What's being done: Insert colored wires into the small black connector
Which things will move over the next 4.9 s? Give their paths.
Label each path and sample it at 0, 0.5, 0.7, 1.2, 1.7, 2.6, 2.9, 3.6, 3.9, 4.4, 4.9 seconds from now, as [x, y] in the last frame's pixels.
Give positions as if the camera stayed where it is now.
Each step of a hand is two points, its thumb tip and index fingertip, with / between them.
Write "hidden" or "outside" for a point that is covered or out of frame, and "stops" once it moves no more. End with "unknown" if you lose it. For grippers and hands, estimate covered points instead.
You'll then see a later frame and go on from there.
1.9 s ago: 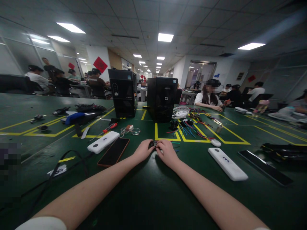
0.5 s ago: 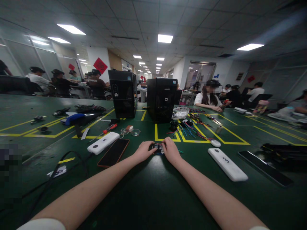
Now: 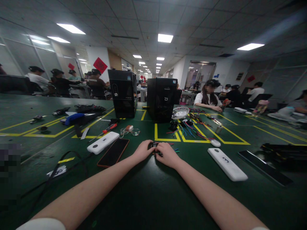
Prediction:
black connector with colored wires: [157, 148] [158, 146] [159, 146] [159, 147] [157, 147] [157, 148] [157, 147] [174, 143] [195, 142] [201, 142] [200, 142]
right hand: [157, 154]/[157, 153] [158, 144]/[157, 144] [158, 144]/[157, 145] [160, 144]/[158, 145] [159, 145]/[157, 145] [164, 158]/[162, 155] [162, 152]/[160, 152] [176, 144]/[177, 142] [196, 142]/[198, 141] [203, 137]/[202, 135] [203, 140]/[201, 137]

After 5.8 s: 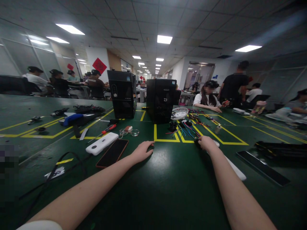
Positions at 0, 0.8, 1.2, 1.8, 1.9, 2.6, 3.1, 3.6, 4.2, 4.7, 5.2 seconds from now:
black connector with colored wires: [198, 142] [200, 143] [200, 143] [200, 143] [200, 143] [202, 143] [201, 142] [200, 142] [157, 152] [155, 151] [154, 147]
right hand: [199, 142]/[197, 143] [206, 141]/[203, 139] [206, 141]/[203, 138] [206, 142]/[202, 140] [205, 141]/[202, 140] [208, 138]/[207, 140] [206, 142]/[202, 142] [205, 142]/[202, 143] [158, 151]/[154, 149] [157, 151]/[153, 149] [159, 150]/[153, 146]

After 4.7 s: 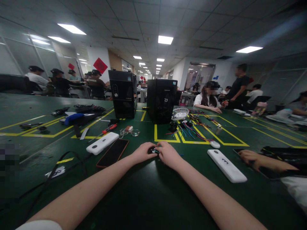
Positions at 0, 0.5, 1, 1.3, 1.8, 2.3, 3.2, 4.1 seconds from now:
left hand: [157, 155]/[157, 148] [152, 145]/[156, 143] [153, 145]/[156, 145] [153, 146]/[157, 145] [152, 144]/[155, 140] [156, 153]/[157, 146] stops

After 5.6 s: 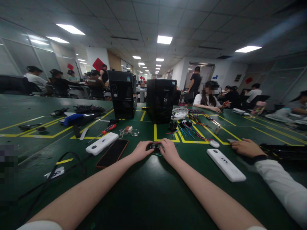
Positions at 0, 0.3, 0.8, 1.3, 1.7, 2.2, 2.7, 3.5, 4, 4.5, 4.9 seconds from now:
left hand: [153, 150]/[154, 143] [155, 151]/[155, 144] [155, 150]/[155, 145] [155, 148]/[155, 144] [154, 150]/[155, 145] [155, 149]/[155, 145] [155, 150]/[156, 144] [155, 149]/[155, 144] [155, 149]/[155, 144] [151, 147]/[151, 140] [150, 146]/[150, 138]
right hand: [161, 147]/[158, 144] [160, 146]/[159, 147] [162, 145]/[159, 146] [158, 152]/[156, 152] [156, 143]/[154, 142] [156, 143]/[155, 144] [157, 143]/[155, 143] [157, 143]/[155, 143] [158, 142]/[155, 142] [155, 147]/[152, 149] [155, 151]/[152, 152]

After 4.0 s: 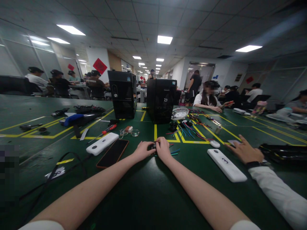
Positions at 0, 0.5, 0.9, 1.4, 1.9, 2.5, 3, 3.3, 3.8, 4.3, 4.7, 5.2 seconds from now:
black connector with colored wires: [156, 146] [153, 148] [154, 147] [154, 149] [154, 149] [153, 148] [156, 148] [157, 148] [171, 145] [185, 144] [195, 143] [194, 142]
left hand: [155, 150]/[155, 145] [151, 147]/[151, 141] [151, 147]/[151, 139] [150, 147]/[150, 139] [150, 147]/[150, 139] [149, 147]/[149, 139] [151, 149]/[154, 141] [151, 149]/[153, 141] [151, 149]/[153, 144] [152, 150]/[154, 144] [152, 150]/[154, 146] [151, 150]/[154, 148]
right hand: [158, 143]/[156, 142] [155, 148]/[153, 149] [155, 151]/[152, 153] [158, 156]/[157, 154] [161, 156]/[159, 156] [157, 151]/[156, 150] [159, 151]/[158, 146] [159, 151]/[161, 146] [172, 149]/[175, 146] unknown

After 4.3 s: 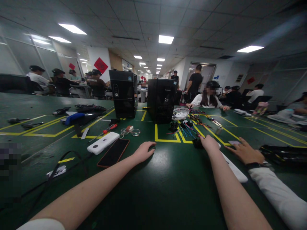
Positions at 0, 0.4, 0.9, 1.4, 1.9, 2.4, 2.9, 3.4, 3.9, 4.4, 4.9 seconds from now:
black connector with colored wires: [187, 144] [198, 143] [196, 143] [195, 142] [195, 142] [195, 142] [196, 142] [196, 142] [193, 143] [156, 150] [156, 150]
left hand: [155, 149]/[157, 144] [155, 149]/[157, 146] [154, 149]/[157, 148] [154, 149]/[156, 148] [154, 149]/[156, 148] [154, 149]/[157, 149] [154, 149]/[156, 149] [154, 149]/[156, 148] [155, 149]/[157, 148] [158, 156]/[158, 146] [157, 154]/[155, 147]

